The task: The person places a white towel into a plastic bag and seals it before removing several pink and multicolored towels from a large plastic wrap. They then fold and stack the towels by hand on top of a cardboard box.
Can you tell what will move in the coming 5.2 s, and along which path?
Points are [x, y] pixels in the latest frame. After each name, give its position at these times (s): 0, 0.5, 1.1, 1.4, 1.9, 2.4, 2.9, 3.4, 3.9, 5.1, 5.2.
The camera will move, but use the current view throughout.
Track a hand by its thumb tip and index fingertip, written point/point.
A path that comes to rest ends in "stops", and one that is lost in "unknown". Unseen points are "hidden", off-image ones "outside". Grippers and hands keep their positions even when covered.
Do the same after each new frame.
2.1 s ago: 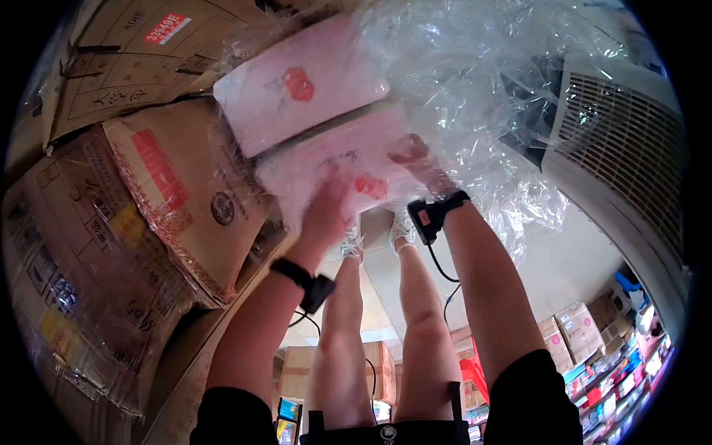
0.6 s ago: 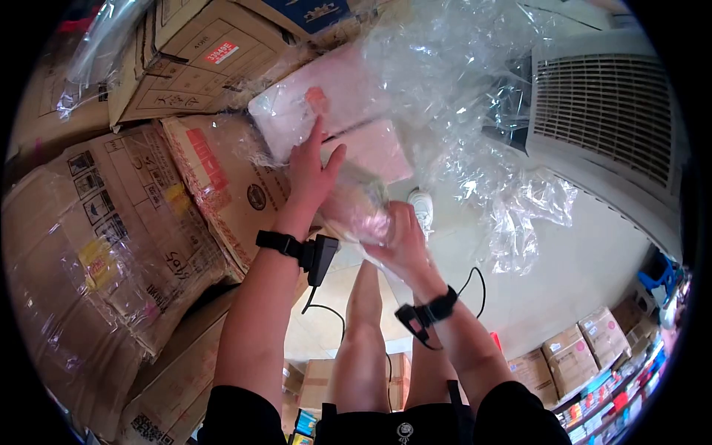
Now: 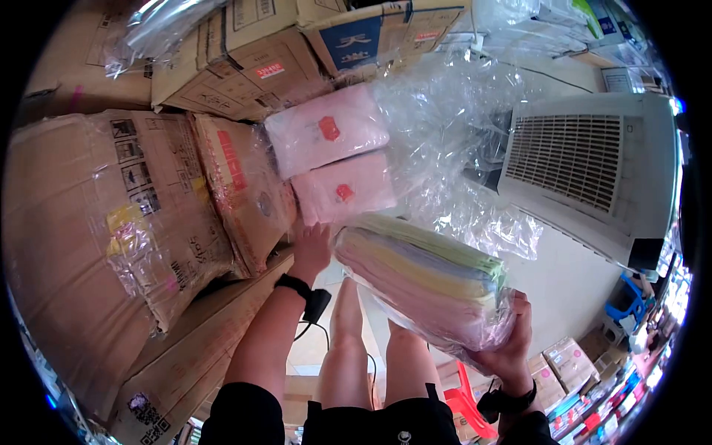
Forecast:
plastic-wrapped pack of pink and multicolored towels: [421, 280] [417, 220] [294, 149] [283, 159] [334, 127] [349, 120] [352, 95] [352, 97] [352, 104] [313, 144] [328, 149]
left hand: [328, 249]/[327, 232] [378, 275]/[376, 269] [281, 147]/[249, 136] [267, 159]/[247, 148] [308, 139]/[292, 126] [323, 133]/[318, 134] [339, 96]/[333, 100] [349, 102]/[353, 97] [330, 123]/[332, 124] [285, 155]/[287, 162] [291, 155]/[293, 161]
right hand: [456, 337]/[496, 302] [477, 312]/[533, 256] [323, 131]/[326, 108] [301, 161]/[311, 123] [364, 125]/[366, 107] [384, 107]/[388, 95] [346, 143]/[347, 126] [346, 129]/[352, 114] [354, 124]/[358, 132] [433, 73]/[440, 73] [397, 88]/[423, 61]

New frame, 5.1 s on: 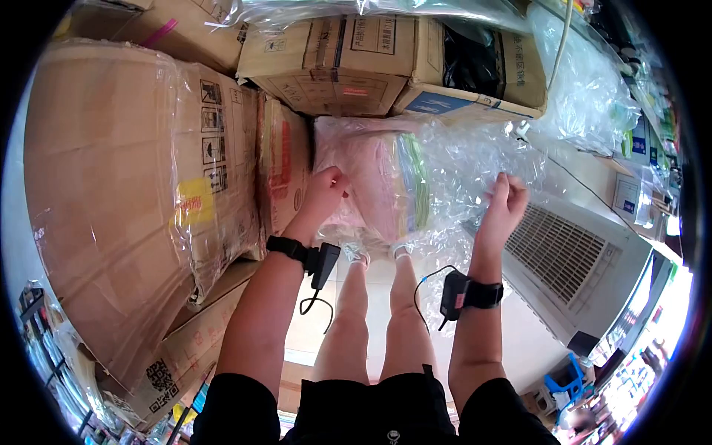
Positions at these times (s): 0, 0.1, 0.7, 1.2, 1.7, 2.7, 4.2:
plastic-wrapped pack of pink and multicolored towels: [382, 184] [384, 185] [404, 173] [403, 161] [399, 160] [395, 161] [386, 167]
left hand: [347, 176]/[345, 180] [352, 177]/[350, 181] [384, 206]/[382, 206] [361, 175]/[361, 150] [356, 171]/[353, 165] [327, 179]/[318, 179] [328, 173]/[326, 174]
right hand: [495, 176]/[498, 176] [469, 182]/[493, 167] [445, 182]/[455, 170] [450, 160]/[453, 155] [382, 175]/[390, 148] [380, 173]/[383, 159] [381, 184]/[386, 171]

